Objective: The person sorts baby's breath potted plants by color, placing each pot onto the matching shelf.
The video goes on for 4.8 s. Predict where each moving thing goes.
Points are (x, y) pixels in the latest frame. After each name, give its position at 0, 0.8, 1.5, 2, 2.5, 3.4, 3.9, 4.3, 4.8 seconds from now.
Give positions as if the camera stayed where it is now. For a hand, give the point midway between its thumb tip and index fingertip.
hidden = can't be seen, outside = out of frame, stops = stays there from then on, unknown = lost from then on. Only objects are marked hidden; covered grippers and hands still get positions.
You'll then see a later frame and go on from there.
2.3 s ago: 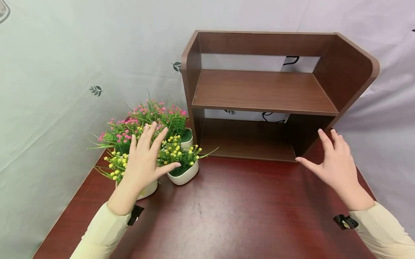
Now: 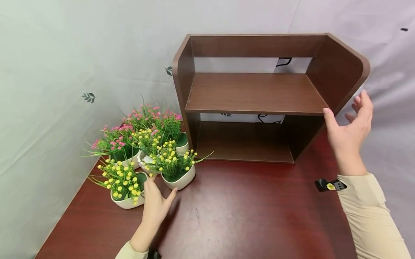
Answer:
yellow baby's breath in oval cream pot: (177, 168) (177, 168) (177, 169) (179, 176) (185, 176) (193, 169) (205, 158) (215, 144) (224, 117)
left hand: (161, 183) (169, 177) (169, 178) (170, 183) (174, 184) (181, 183) (192, 172) (202, 154) (211, 128)
right hand: (346, 98) (334, 102) (334, 104) stops

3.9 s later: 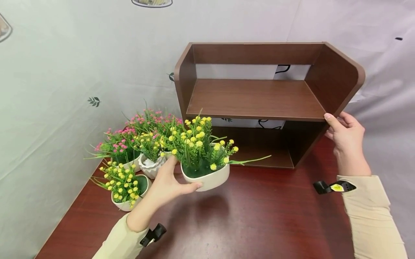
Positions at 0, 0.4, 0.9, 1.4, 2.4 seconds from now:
yellow baby's breath in oval cream pot: (204, 161) (213, 147) (222, 121) (231, 98) (243, 84)
left hand: (191, 174) (200, 157) (209, 131) (217, 108) (228, 93)

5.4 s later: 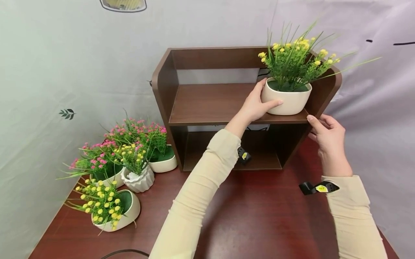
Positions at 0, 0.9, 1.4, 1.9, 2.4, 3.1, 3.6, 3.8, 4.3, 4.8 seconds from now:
left hand: (273, 87) (264, 91) (248, 107) (232, 119) (209, 135) (151, 146) (114, 158) (97, 165) (68, 186) (60, 200)

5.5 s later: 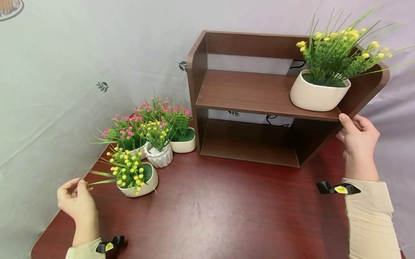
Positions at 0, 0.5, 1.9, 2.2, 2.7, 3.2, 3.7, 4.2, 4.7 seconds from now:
yellow baby's breath in oval cream pot: (134, 175) (134, 175) (138, 178) (142, 181) (154, 182) (162, 183) (176, 182) (189, 176) (203, 166)
left hand: (72, 181) (101, 181) (125, 185) (128, 188) (138, 190) (146, 191) (160, 192) (171, 187) (182, 175)

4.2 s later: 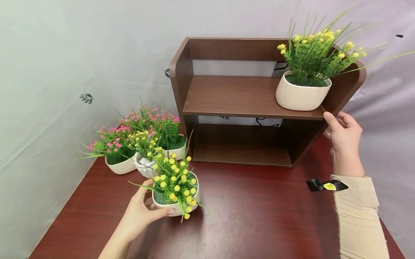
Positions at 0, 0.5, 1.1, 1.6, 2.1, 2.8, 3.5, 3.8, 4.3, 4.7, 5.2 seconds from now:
yellow baby's breath in oval cream pot: (175, 186) (187, 174) (203, 151) (217, 131) (225, 102) (231, 81) (241, 76) (245, 75) (249, 75) (254, 75) (254, 74)
left hand: (162, 197) (173, 184) (188, 166) (204, 139) (211, 112) (218, 89) (227, 82) (230, 80) (235, 82) (239, 81) (235, 87)

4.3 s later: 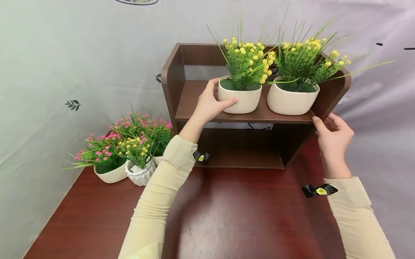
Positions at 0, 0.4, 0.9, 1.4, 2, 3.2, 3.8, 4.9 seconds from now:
left hand: (227, 88) (231, 86) (227, 92) (216, 103) (195, 115) (136, 133) (127, 151) (125, 171)

